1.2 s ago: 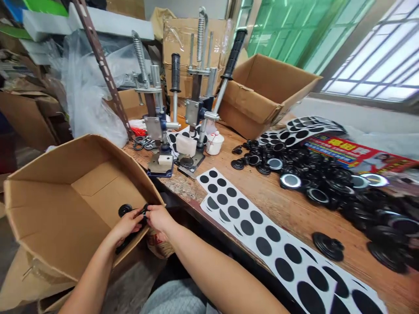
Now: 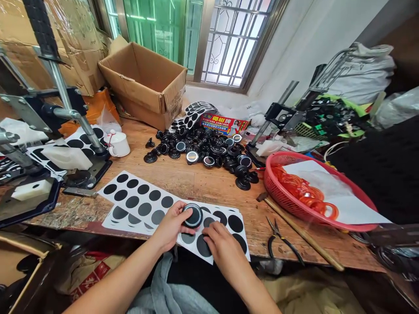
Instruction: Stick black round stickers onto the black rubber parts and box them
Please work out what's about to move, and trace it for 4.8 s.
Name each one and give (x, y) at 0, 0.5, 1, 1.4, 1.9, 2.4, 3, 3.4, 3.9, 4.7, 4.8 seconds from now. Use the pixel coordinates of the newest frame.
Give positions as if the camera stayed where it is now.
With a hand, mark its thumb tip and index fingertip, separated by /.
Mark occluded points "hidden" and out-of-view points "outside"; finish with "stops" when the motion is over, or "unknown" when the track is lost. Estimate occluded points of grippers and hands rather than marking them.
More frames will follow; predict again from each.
black round rubber part: (192, 215) (194, 215) (193, 215) (194, 216) (194, 214) (176, 222) (175, 221) stops
black round sticker: hidden hidden hidden hidden (208, 213) (172, 222) (170, 221) (169, 221) stops
left hand: (194, 208)/(192, 211) (195, 209)/(193, 211) (195, 210)/(192, 211) (195, 210)/(192, 212) (193, 215)/(196, 205) (166, 233)/(173, 208) (166, 230)/(171, 204) (166, 226)/(170, 206) stops
right hand: (208, 233)/(202, 233) (209, 239)/(203, 238) (210, 239)/(203, 236) (209, 239)/(202, 240) (220, 217)/(219, 220) (183, 214)/(182, 217) (180, 212)/(180, 216) (179, 213)/(179, 217) (178, 213)/(178, 217) stops

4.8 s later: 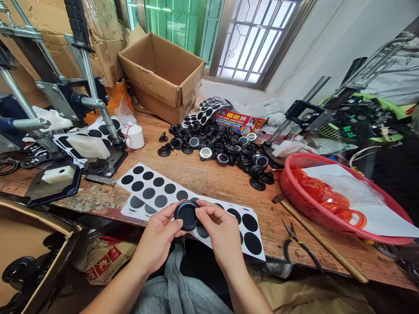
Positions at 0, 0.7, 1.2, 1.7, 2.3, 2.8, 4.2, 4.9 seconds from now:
black round rubber part: (187, 215) (184, 214) (187, 217) (186, 222) (190, 231) (190, 222) (168, 222) (2, 275)
black round sticker: (187, 215) (184, 214) (187, 217) (186, 222) (190, 229) (190, 222) (168, 222) (2, 275)
left hand: (186, 217)/(187, 198) (183, 217)/(185, 199) (183, 215)/(188, 201) (183, 214)/(190, 205) (183, 225)/(195, 212) (185, 225)/(189, 203) (165, 215)/(170, 206) (9, 255)/(25, 251)
right hand: (199, 208)/(195, 211) (203, 220)/(194, 207) (196, 217)/(194, 205) (193, 208)/(196, 215) (183, 216)/(197, 219) (200, 208)/(198, 214) (171, 209)/(175, 211) outside/(10, 265)

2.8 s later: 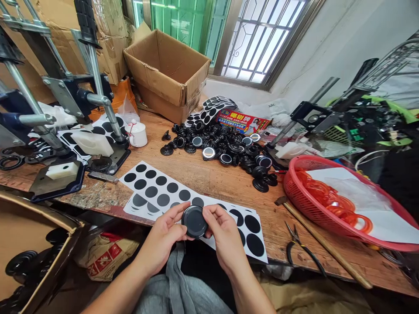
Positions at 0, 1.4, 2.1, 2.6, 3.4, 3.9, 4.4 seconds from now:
black round rubber part: (194, 222) (172, 221) (9, 267) hidden hidden hidden hidden
black round rubber part: (209, 154) (209, 154) (209, 154) (209, 154) (185, 187) (139, 202) (141, 202)
white sheet of black round stickers: (177, 198) (177, 198) (177, 198) (177, 198) (177, 198) (182, 203) (189, 175)
black round sticker: (194, 222) (172, 221) (9, 267) hidden hidden hidden hidden
left hand: (189, 224)/(193, 202) (169, 214)/(174, 205) (16, 248)/(30, 245) (23, 233)/(28, 232) (181, 188)/(189, 191) (141, 197)/(145, 191) (143, 201)/(147, 194)
right hand: (205, 208)/(202, 214) (176, 208)/(179, 210) (7, 256)/(16, 258) (117, 197)/(115, 199) (198, 186)/(190, 177) (229, 214)/(229, 208) (229, 178)/(229, 173)

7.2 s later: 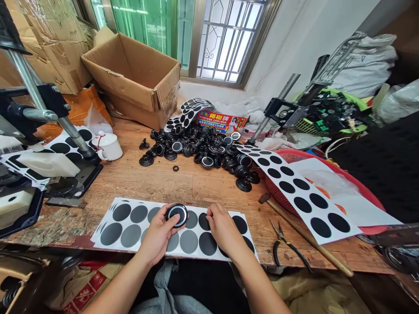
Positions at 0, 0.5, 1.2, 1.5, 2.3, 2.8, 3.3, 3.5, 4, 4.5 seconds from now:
black round rubber part: (177, 215) (176, 213) (179, 228) (177, 228) (177, 228) (177, 229) (175, 229) (174, 228) (175, 232) (131, 186)
black round sticker: hidden (232, 215) (180, 226) (177, 227) (178, 227) (177, 229) (175, 229) (174, 228) (175, 232) (131, 186)
left hand: (179, 213)/(179, 206) (178, 212)/(177, 205) (179, 241)/(184, 214) (175, 244)/(182, 214) (177, 236)/(181, 216) (177, 236)/(181, 216) (180, 234)/(183, 218) (178, 233)/(181, 219) (176, 236)/(184, 219) (135, 191)/(137, 181)
right hand: (211, 215)/(208, 216) (242, 204)/(235, 213) (191, 216)/(190, 220) (188, 217)/(188, 223) (188, 216)/(189, 220) (188, 218)/(189, 222) (194, 219)/(186, 221) (194, 229)/(188, 215) (179, 217)/(185, 222) (182, 201)/(183, 191)

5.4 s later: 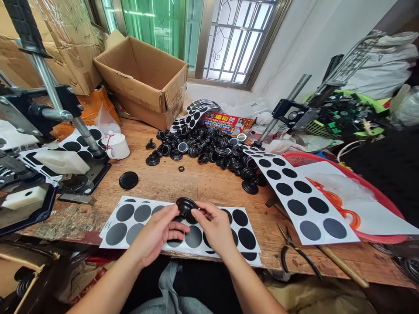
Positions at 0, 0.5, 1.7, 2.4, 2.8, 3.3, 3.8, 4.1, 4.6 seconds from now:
black round rubber part: (186, 208) (154, 205) (173, 218) (178, 226) (162, 217) (169, 214) (174, 208) (173, 208) (188, 219)
left hand: (180, 207)/(187, 206) (155, 198)/(159, 192) (173, 220)/(180, 204) (169, 214)/(178, 201) (154, 204)/(167, 196) (168, 208)/(171, 205) (177, 208)/(176, 198) (176, 207)/(175, 200) (185, 227)/(184, 203)
right hand: (192, 209)/(189, 204) (175, 174)/(169, 169) (179, 208)/(178, 237) (176, 228)/(174, 226) (192, 208)/(190, 215) (198, 210)/(195, 209) (200, 209)/(194, 208) (193, 218)/(191, 217) (204, 212)/(202, 213)

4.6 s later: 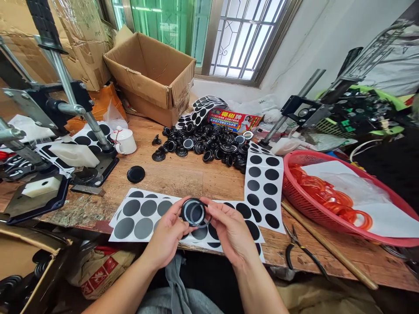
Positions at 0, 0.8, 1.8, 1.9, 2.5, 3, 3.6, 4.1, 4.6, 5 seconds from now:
black round rubber part: (194, 212) (190, 218) (188, 218) (188, 218) (186, 215) (184, 214) (152, 198) (130, 172) (118, 162) (118, 162)
black round rubber part: (158, 154) (158, 154) (158, 154) (158, 154) (158, 154) (158, 154) (158, 154) (155, 154) (154, 160) (159, 202)
black round sticker: (196, 212) (191, 216) (189, 216) (189, 217) (187, 214) (186, 214) (156, 198) (132, 172) hidden hidden
left hand: (191, 220)/(190, 197) (188, 228)/(189, 201) (189, 218)/(189, 200) (188, 217)/(189, 200) (186, 214)/(187, 198) (182, 214)/(185, 198) (159, 200)/(164, 190) (137, 180)/(138, 166) (133, 186)/(125, 168) (158, 198)/(162, 190)
right hand: (210, 205)/(207, 206) (201, 206)/(199, 208) (199, 207)/(199, 210) (199, 207)/(199, 211) (203, 205)/(197, 207) (195, 216)/(194, 200) (163, 201)/(172, 199) (159, 159)/(156, 150) (155, 156)/(156, 159) (169, 188)/(168, 195)

